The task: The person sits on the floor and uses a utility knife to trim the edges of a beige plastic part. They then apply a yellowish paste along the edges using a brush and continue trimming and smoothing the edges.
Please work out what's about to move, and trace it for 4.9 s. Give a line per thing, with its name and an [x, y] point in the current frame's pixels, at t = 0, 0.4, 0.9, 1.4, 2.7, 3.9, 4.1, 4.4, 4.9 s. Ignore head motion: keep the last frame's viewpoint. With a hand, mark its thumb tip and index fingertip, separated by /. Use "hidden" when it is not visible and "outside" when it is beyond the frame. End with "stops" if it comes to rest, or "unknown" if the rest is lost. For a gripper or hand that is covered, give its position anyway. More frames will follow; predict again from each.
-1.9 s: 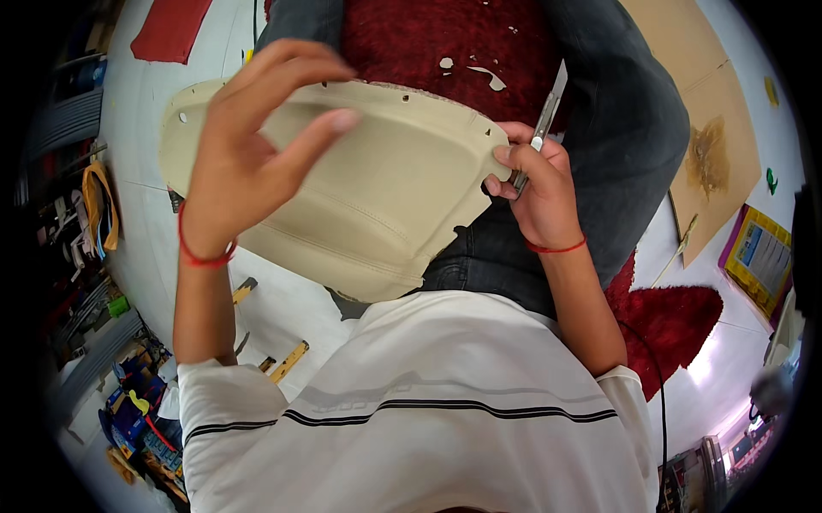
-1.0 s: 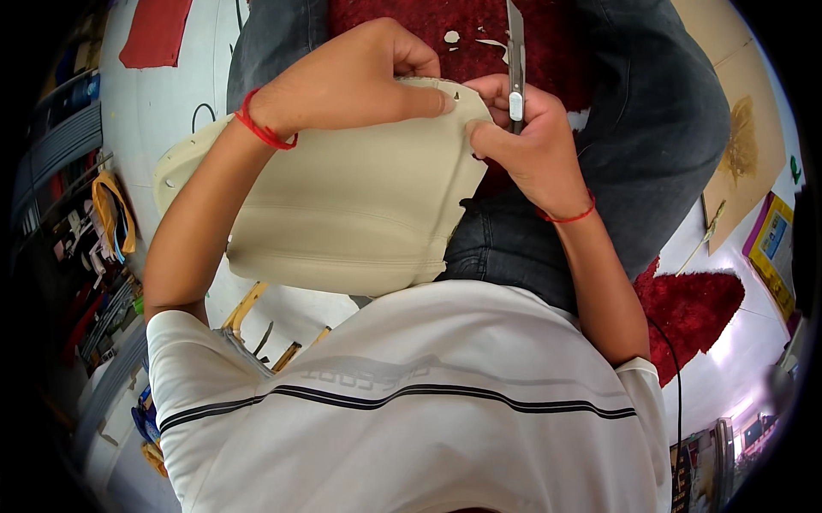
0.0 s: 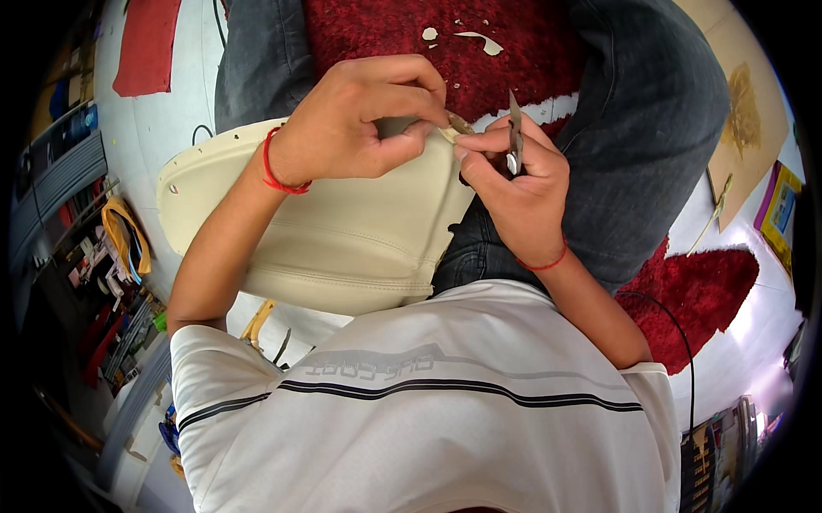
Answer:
beige leather-covered plastic panel: [337, 215] [335, 211] [326, 141] [216, 204] [233, 279] [256, 268] stops
metal utility knife: [515, 144] [532, 111] [527, 61] [340, 49] [258, 87] [295, 12] [286, 11] outside [300, 14]
left hand: [410, 123]/[438, 122] [420, 114]/[414, 110] outside [178, 40]/[177, 80] [192, 90]/[183, 129] [221, 63]/[210, 100] [227, 64]/[212, 103] stops
right hand: [469, 154]/[463, 140] [477, 122]/[483, 107] [538, 80]/[508, 52] [365, 81]/[329, 19] [282, 122]/[233, 80] [492, 41]/outside [471, 23]/outside [462, 6]/outside [342, 6]/[334, 33]

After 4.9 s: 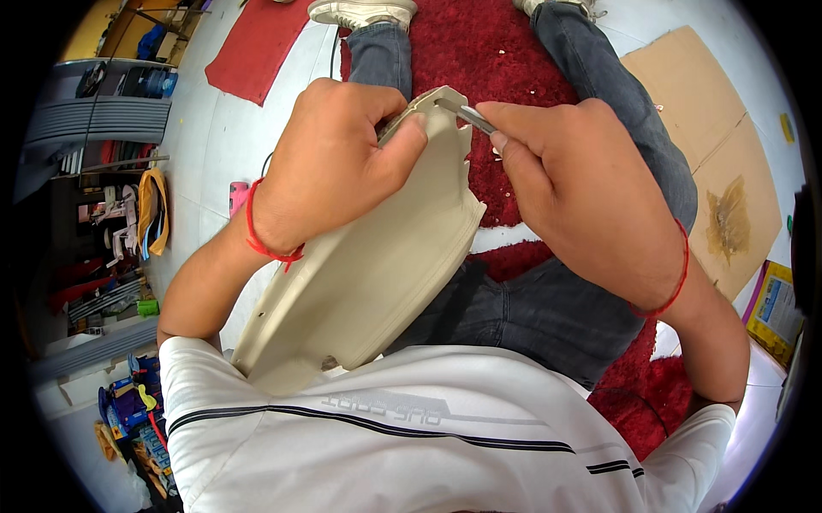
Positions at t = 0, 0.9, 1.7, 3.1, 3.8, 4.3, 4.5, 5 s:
beige leather-covered plastic panel: [366, 256] [364, 261] [366, 224] [410, 246] [421, 251] [462, 259] stops
metal utility knife: [483, 123] [488, 131] [458, 58] [569, 147] [568, 207] [662, 310] hidden hidden
left hand: [414, 124]/[387, 135] [425, 125]/[390, 137] [398, 115]/[377, 132] [494, 172]/[498, 160] [493, 195]/[519, 190] [501, 203]/[516, 190] [497, 198]/[509, 187] [493, 197]/[504, 186]
right hand: [508, 132]/[490, 139] [506, 138]/[485, 117] [428, 78]/[441, 91] [529, 164]/[519, 166] [542, 218]/[542, 205] [664, 313]/[658, 308] [628, 329]/[623, 325] [687, 341]/[692, 347]

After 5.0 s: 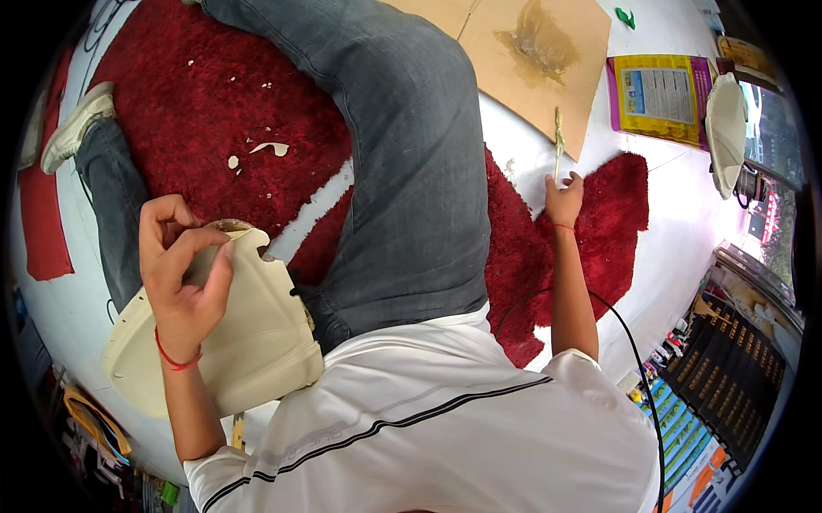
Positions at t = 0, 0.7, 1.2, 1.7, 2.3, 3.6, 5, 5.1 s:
beige leather-covered plastic panel: [234, 333] [239, 335] [240, 330] [233, 343] [164, 367] [198, 369] stops
wooden brush stick coated in yellowish paste: [559, 145] [541, 81] [573, 82] [635, 36] [375, 72] [282, 237] [279, 235] [273, 236]
left hand: [219, 251]/[215, 239] [221, 249]/[217, 237] [222, 247]/[218, 236] [233, 247]/[229, 235] [234, 252]/[224, 249] [223, 273]/[221, 266] [222, 278]/[215, 277] [222, 278]/[214, 277]
right hand: [560, 174]/[570, 175] [554, 110]/[554, 100] [572, 103]/[560, 90] [632, 77]/[614, 56] [468, 111]/[456, 96] [421, 204]/[376, 199] [411, 196]/[369, 190] [406, 195]/[363, 189]

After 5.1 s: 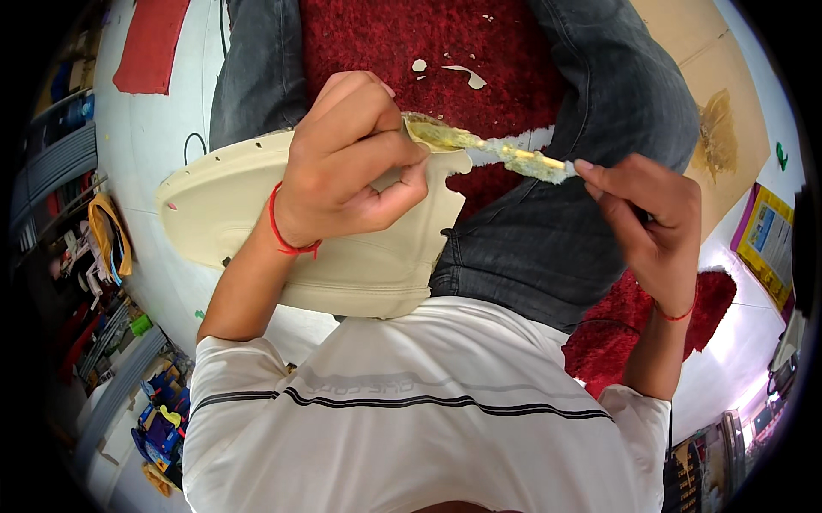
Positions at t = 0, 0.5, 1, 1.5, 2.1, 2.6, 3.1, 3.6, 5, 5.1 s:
wooden brush stick coated in yellowish paste: [501, 151] [493, 139] [494, 153] [490, 153] [509, 163] [521, 171] [512, 163] [501, 153] [507, 63] [503, 67]
left hand: [403, 160]/[407, 152] [390, 150]/[382, 124] [395, 164]/[384, 126] [400, 174]/[391, 126] [369, 122]/[387, 115] [385, 119]/[383, 119] [381, 122]/[389, 118] [382, 117]/[385, 126] [429, 138]/[406, 142] [428, 141]/[406, 145]
right hand: [610, 190]/[589, 164] [597, 186]/[577, 166] [586, 203]/[570, 185] [581, 204]/[565, 185] [586, 214]/[573, 196] [597, 220]/[586, 201] [594, 205]/[580, 188] [590, 202]/[576, 182] [459, 145]/[473, 152] [456, 148]/[471, 153]

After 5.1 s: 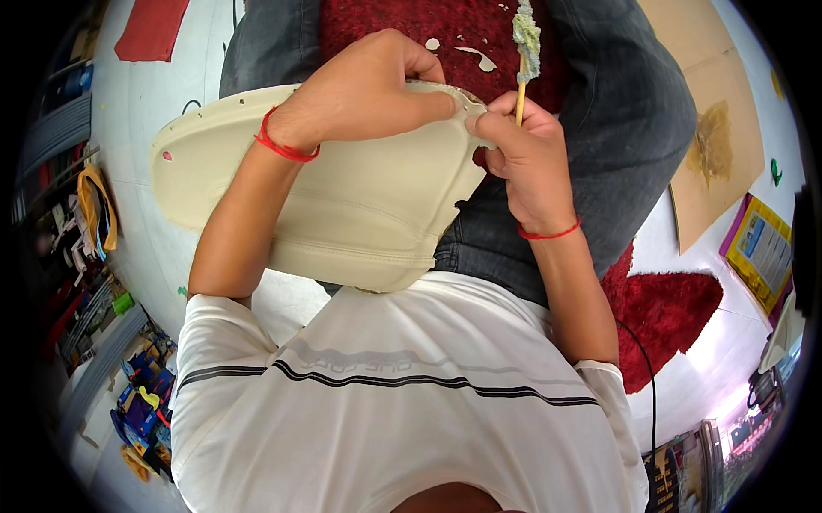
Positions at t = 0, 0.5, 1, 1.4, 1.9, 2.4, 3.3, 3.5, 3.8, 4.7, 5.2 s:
beige leather-covered plastic panel: [334, 189] [331, 187] [332, 188] [333, 186] [332, 187] [328, 186] [319, 169] [320, 168] [323, 172] stops
wooden brush stick coated in yellowish paste: [525, 45] [523, 46] [542, 48] [541, 49] [539, 57] [528, 63] [467, 27] [457, 27] [469, 29] [481, 30] [498, 28]
left hand: [445, 106]/[423, 109] [442, 100]/[413, 104] [453, 93]/[414, 105] [454, 91]/[419, 102] [449, 97]/[428, 103] [446, 102]/[407, 106] [427, 77]/[368, 76] [423, 72]/[377, 78] [420, 72]/[380, 82] [417, 63]/[369, 72] [429, 73]/[382, 77]
right hand: [472, 116]/[487, 122] [469, 111]/[483, 123] [492, 111]/[492, 119] [484, 113]/[485, 115] [470, 117]/[485, 127] [467, 125]/[472, 130] [441, 106]/[463, 109] [436, 91]/[457, 100] [435, 94]/[457, 105] [438, 116]/[442, 94] [452, 92]/[451, 88]

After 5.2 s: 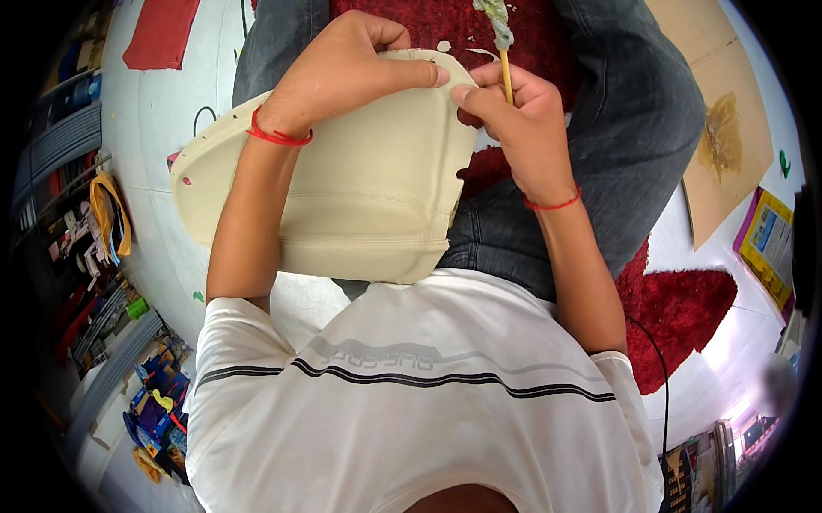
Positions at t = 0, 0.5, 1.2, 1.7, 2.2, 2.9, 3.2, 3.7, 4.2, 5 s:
beige leather-covered plastic panel: [337, 172] [336, 175] [337, 183] [341, 188] stops
wooden brush stick coated in yellowish paste: [500, 26] [536, 10] [436, 86] [556, 46] [545, 124] [530, 94] [544, 94] [523, 79] [530, 82] [521, 97]
left hand: [433, 74]/[387, 79] [422, 84]/[434, 68] [443, 101]/[459, 82] [460, 103]/[457, 89] [454, 92]/[460, 71] [441, 91]/[448, 77] [447, 90]/[454, 71] [435, 97]/[440, 84] [445, 93]/[449, 79] [448, 94]/[452, 81]
right hand: [457, 92]/[456, 88] [486, 67]/[482, 61] [493, 137]/[489, 101] [592, 118]/[573, 111] [623, 184]/[618, 162] [648, 139]/[611, 105] [650, 117]/[620, 96] [613, 86]/[595, 79] [604, 75]/[590, 78] [584, 87]/[575, 106]

